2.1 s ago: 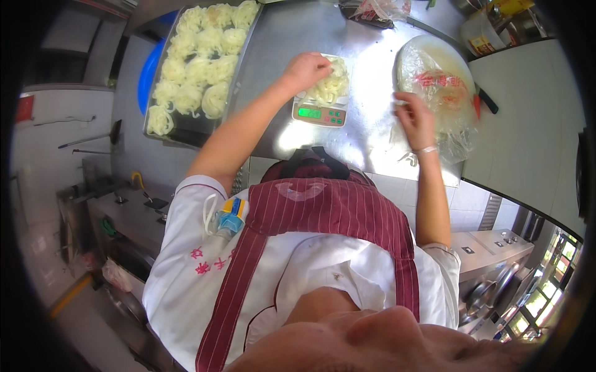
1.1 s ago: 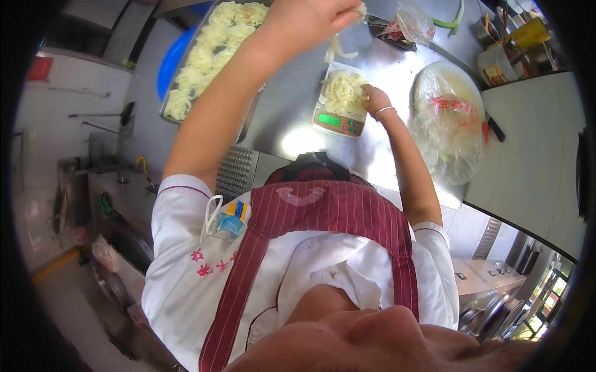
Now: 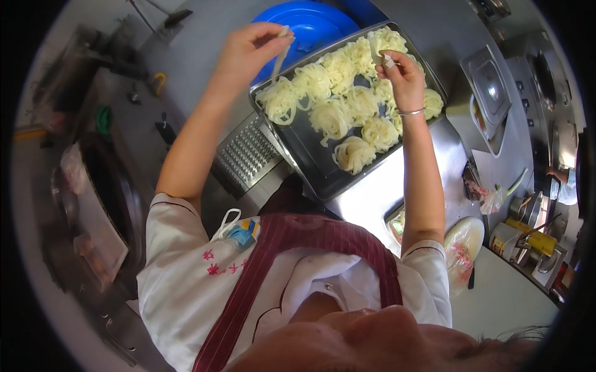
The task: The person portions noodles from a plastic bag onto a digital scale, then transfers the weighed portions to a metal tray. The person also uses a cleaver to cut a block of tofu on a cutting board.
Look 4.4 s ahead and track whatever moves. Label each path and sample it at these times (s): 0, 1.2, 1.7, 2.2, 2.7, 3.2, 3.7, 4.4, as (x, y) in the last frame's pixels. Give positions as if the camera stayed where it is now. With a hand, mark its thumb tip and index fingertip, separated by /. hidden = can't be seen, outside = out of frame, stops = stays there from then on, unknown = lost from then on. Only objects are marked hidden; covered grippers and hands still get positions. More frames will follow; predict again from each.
long noodle strand: (280, 56) (300, 80) hidden hidden hidden hidden hidden hidden
left hand: (287, 41)/(290, 34) (306, 52)/(308, 56) (308, 86)/(312, 80) (283, 87)/(287, 69) (350, 161)/(366, 151) (375, 216)/(388, 208) (373, 214)/(384, 206) (384, 216)/(393, 210)
right hand: (386, 60)/(381, 57) (362, 74)/(350, 76) (378, 54)/(374, 46) (457, 164)/(460, 154) (418, 243)/(435, 233) (416, 243)/(425, 237) (413, 231)/(427, 220) (407, 276)/(413, 276)

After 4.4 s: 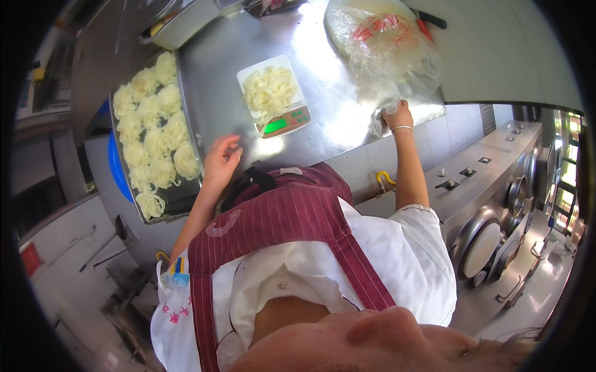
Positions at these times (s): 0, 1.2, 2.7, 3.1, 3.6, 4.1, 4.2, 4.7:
portion of pale flat noodles: (270, 91) (270, 91) (270, 91) (270, 91) (278, 84) (170, 138) (157, 174) (179, 194)
left hand: (240, 152)/(238, 138) (239, 164)/(236, 152) (233, 163)/(229, 151) (270, 132)/(256, 98) (281, 95)/(270, 75) (170, 162)/(163, 130) (157, 191)/(151, 164) (182, 205)/(170, 183)
right hand: (389, 110)/(395, 101) (298, 74)/(299, 67) (424, 87)/(422, 84) (302, 105)/(286, 75) (286, 89)/(272, 72) (183, 150)/(168, 126) (167, 180)/(154, 161) (188, 199)/(178, 184)

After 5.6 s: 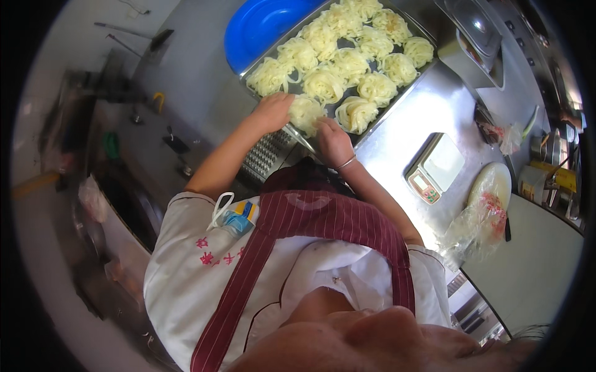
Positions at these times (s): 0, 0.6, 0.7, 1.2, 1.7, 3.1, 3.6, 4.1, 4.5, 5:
clear plastic bag with red lettering: (476, 226) (476, 226) (476, 226) (476, 226) (482, 218) (474, 207) (495, 212) stops
small noodle scraps: hidden hidden hidden hidden (459, 245) (458, 232) (490, 219) (441, 68) (360, 8) hidden
left hand: (287, 111)/(292, 91) (287, 107)/(296, 99) (285, 106)/(294, 98) (368, 125)/(379, 118) (457, 244)/(460, 247) (482, 188)/(483, 185) (484, 191)/(487, 213) (395, 70)/(402, 69) (340, 15)/(336, 3) (326, 14)/(330, 7)
right hand: (322, 134)/(317, 123) (300, 134)/(297, 129) (299, 136)/(295, 131) (423, 163)/(427, 155) (461, 242)/(465, 239) (458, 231)/(460, 227) (489, 224)/(493, 221) (443, 67)/(442, 63) (356, 10)/(354, 5) (361, 15)/(355, 8)

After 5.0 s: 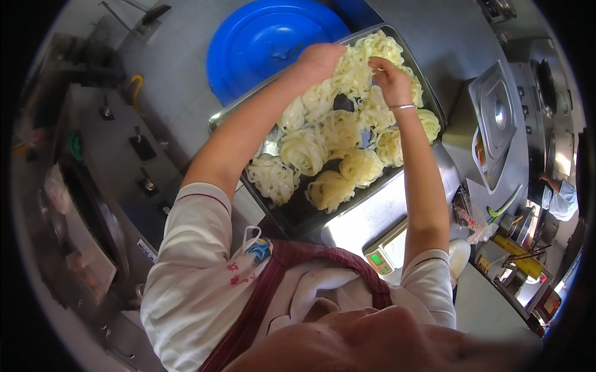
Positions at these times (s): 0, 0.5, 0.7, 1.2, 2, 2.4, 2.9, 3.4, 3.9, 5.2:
clear plastic bag with red lettering: (441, 292) (441, 292) (441, 292) (428, 280) (432, 290) (434, 286) (432, 291) (443, 304) (453, 305) (454, 294)
left hand: (334, 57)/(342, 48) (401, 131)/(413, 112) (416, 279)/(433, 275) (393, 274)/(391, 272) (402, 300)/(401, 297) (411, 272)/(409, 269) (410, 283)/(407, 280) (437, 295)/(436, 291) (478, 277)/(476, 274) (392, 241)/(406, 228)
right hand: (376, 73)/(371, 62) (471, 260)/(474, 251) (442, 312)/(443, 308) (414, 301)/(420, 299) (405, 297)/(407, 292) (413, 295)/(414, 292) (415, 270)/(416, 266) (448, 305)/(449, 302) (411, 323)/(411, 321) (423, 258)/(425, 253)

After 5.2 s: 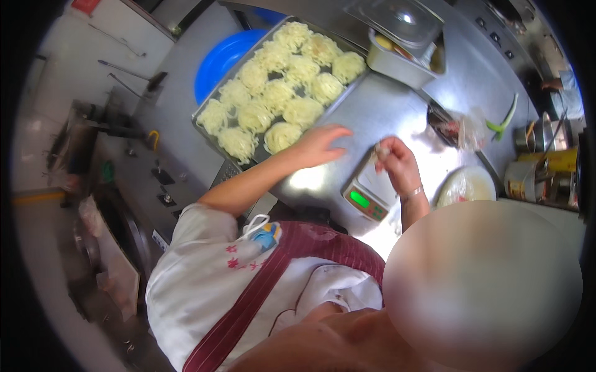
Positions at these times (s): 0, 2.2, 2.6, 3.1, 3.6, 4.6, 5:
clear plastic bag with red lettering: (458, 191) (470, 239) (455, 232) (460, 203) (433, 229) (419, 107) (413, 116)
beige block of tofu: hidden (462, 220) (462, 226) (457, 233) (427, 224) (429, 147) (407, 153)
left hand: (342, 154)/(350, 136) (460, 211)/(458, 206) (469, 210)/(473, 209) (455, 227)/(455, 219) (424, 212)/(430, 207) (439, 139)/(436, 137) (413, 153)/(405, 136)
right hand: (380, 154)/(380, 148) (487, 252)/(488, 248) (461, 239)/(479, 235) (473, 209)/(479, 202) (446, 213)/(448, 201) (464, 199)/(465, 197) (467, 192)/(465, 187)

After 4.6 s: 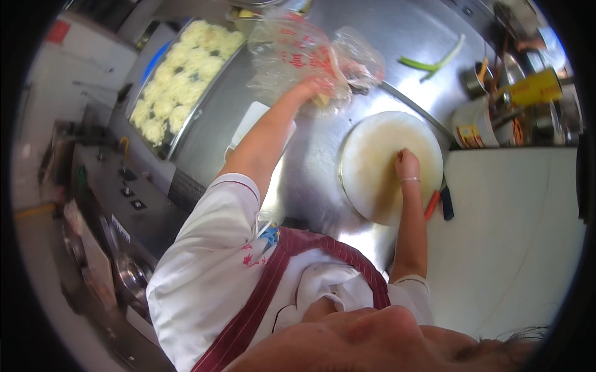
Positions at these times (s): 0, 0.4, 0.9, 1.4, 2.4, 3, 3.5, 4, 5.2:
clear plastic bag with red lettering: (296, 58) (290, 70) stops
beige block of tofu: (321, 98) (264, 102) (178, 140) (197, 130) (358, 175) (334, 178) (342, 189) stops
cleaver with dark handle: (447, 201) (447, 201) (447, 201) (447, 201) (439, 192) (463, 202) (380, 213) (356, 211) (354, 205)
left hand: (332, 87)/(333, 87) (269, 99)/(269, 87) (169, 138)/(187, 122) (190, 141)/(203, 112) (359, 185)/(363, 167) (323, 197)/(341, 189) (335, 199)/(343, 190) (332, 198)/(337, 193) (331, 195)/(338, 192)
right hand: (398, 157)/(399, 155) (379, 141)/(377, 135) (162, 10)/outside (303, 118)/(301, 102) (449, 195)/(452, 194) (437, 259)/(459, 255) (368, 250)/(378, 241) (357, 251)/(364, 240) (356, 244)/(364, 231)

